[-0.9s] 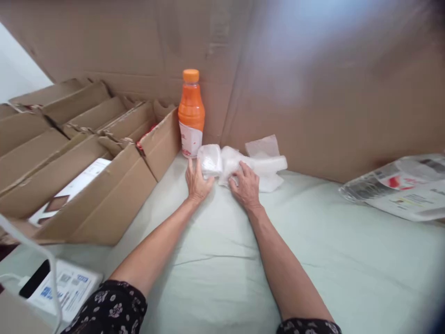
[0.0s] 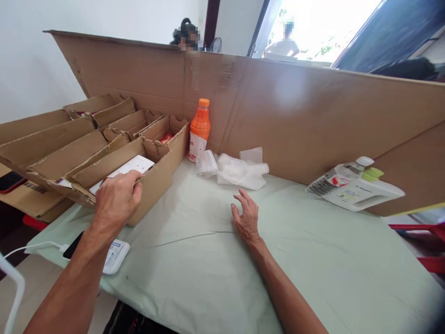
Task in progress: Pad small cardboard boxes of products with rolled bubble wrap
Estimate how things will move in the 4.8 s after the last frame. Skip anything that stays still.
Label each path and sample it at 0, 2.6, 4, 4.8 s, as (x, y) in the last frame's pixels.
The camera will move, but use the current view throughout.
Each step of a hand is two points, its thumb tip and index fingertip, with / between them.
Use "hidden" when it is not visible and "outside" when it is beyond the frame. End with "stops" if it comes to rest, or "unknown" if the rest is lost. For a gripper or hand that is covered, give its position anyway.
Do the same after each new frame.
cardboard box with white product carton: (125, 181) (216, 214) (231, 182) (231, 182)
bubble wrap strip: hidden (292, 233) (278, 235) (222, 281)
right hand: (234, 204)/(232, 196) (251, 250)/(253, 233) (262, 251)/(269, 235) (234, 231)/(228, 219)

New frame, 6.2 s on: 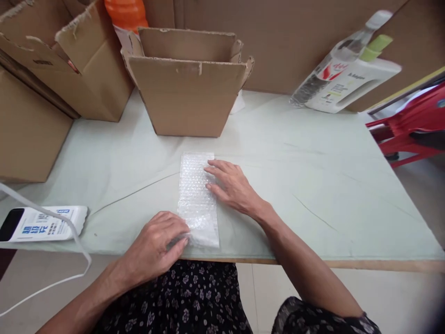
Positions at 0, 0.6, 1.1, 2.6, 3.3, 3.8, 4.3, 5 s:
bubble wrap strip: (198, 199) (196, 190) (181, 204) (179, 188) (177, 189) (177, 188) (181, 198) (182, 197)
left hand: (183, 236)/(191, 234) (178, 213)/(180, 196) (163, 202)/(167, 195) (181, 228)/(185, 206) (171, 228)/(169, 204) (166, 217)/(168, 204) (168, 219)/(170, 204) (169, 209)/(168, 193)
right hand: (209, 185)/(203, 172) (218, 207)/(211, 203) (220, 233)/(212, 213) (197, 239)/(191, 213) (193, 229)/(186, 225) (192, 227)/(186, 220) (192, 229)/(188, 218) (192, 219)/(186, 210)

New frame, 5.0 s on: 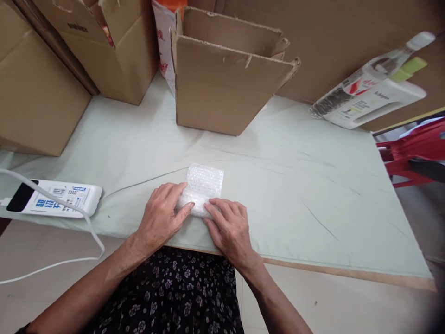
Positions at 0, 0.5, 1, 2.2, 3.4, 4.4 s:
cardboard box with white product carton: (228, 76) (228, 76) (228, 76) (242, 138) (256, 135) (334, 190)
bubble wrap strip: (202, 192) (198, 204) (216, 194) (380, 144) (291, 134) (353, 200)
left hand: (188, 202)/(188, 186) (196, 206)/(192, 189) (202, 173)/(188, 150) (225, 168)/(241, 176) (179, 178)/(161, 127) (242, 172)/(238, 155)
right hand: (209, 215)/(204, 205) (211, 214)/(208, 202) (224, 204)/(223, 195) (403, 162)/(425, 126) (386, 151)/(366, 138) (306, 234)/(317, 204)

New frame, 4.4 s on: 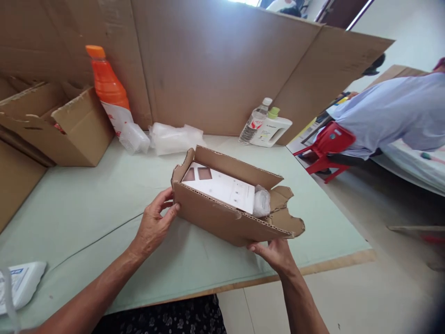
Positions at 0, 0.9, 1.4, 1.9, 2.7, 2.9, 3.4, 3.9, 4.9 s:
cardboard box with white product carton: (233, 199) (276, 159) (291, 145) stops
cardboard box with red snack packets: (66, 125) (66, 125) (66, 125) (66, 125) (81, 151) (148, 190) (185, 203) (173, 179) hidden
left hand: (179, 202)/(178, 189) (197, 232)/(206, 221) (197, 232)/(207, 223) (192, 266)/(198, 254) (100, 250)/(89, 235) (91, 249)/(68, 237) (141, 246)/(136, 234) (139, 211)/(130, 205) unknown

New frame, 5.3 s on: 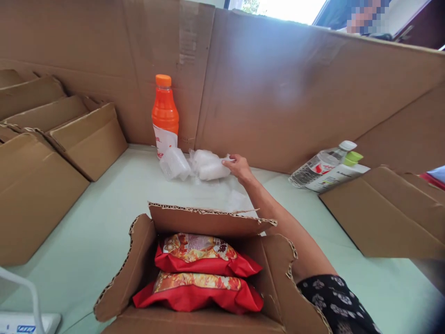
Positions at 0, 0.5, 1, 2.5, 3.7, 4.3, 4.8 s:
cardboard box with red snack packets: hidden (186, 266) (202, 276) (197, 202) stops
long bubble wrap strip: (213, 170) (262, 200) (262, 200) (283, 243) (236, 325) outside (218, 302)
small bubble wrap piece: (236, 200) (279, 236) (267, 254) stops
right hand: (222, 158)/(226, 156) (305, 250)/(305, 251) (267, 323)/(263, 274) (308, 296)/(297, 268) (285, 280)/(270, 273) outside/(244, 312) outside

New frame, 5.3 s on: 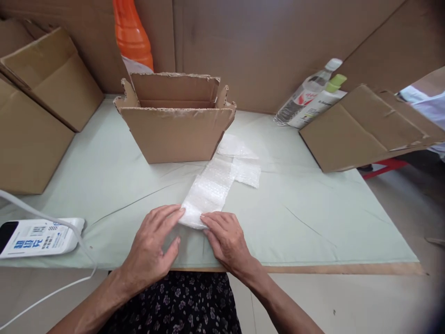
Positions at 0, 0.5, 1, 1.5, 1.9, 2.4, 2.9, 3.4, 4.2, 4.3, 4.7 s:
long bubble wrap strip: (206, 195) (200, 199) (197, 207) (193, 220) (212, 201) (225, 74) (172, 109) (176, 113) (172, 106) stops
left hand: (177, 233)/(185, 210) (188, 214)/(190, 198) (185, 208)/(185, 194) (185, 219)/(177, 193) (175, 161)/(168, 119) (150, 152)/(165, 146) (151, 148)/(167, 142) (153, 150)/(166, 145) (146, 147)/(134, 116) (149, 151)/(133, 119) (154, 151)/(122, 113)
right hand: (206, 229)/(197, 221) (204, 233)/(199, 220) (201, 229)/(198, 212) (199, 231)/(195, 207) (211, 207)/(203, 197) (224, 90)/(217, 69) (182, 101)/(184, 107) (187, 108)/(184, 110) (178, 107)/(181, 113) unknown

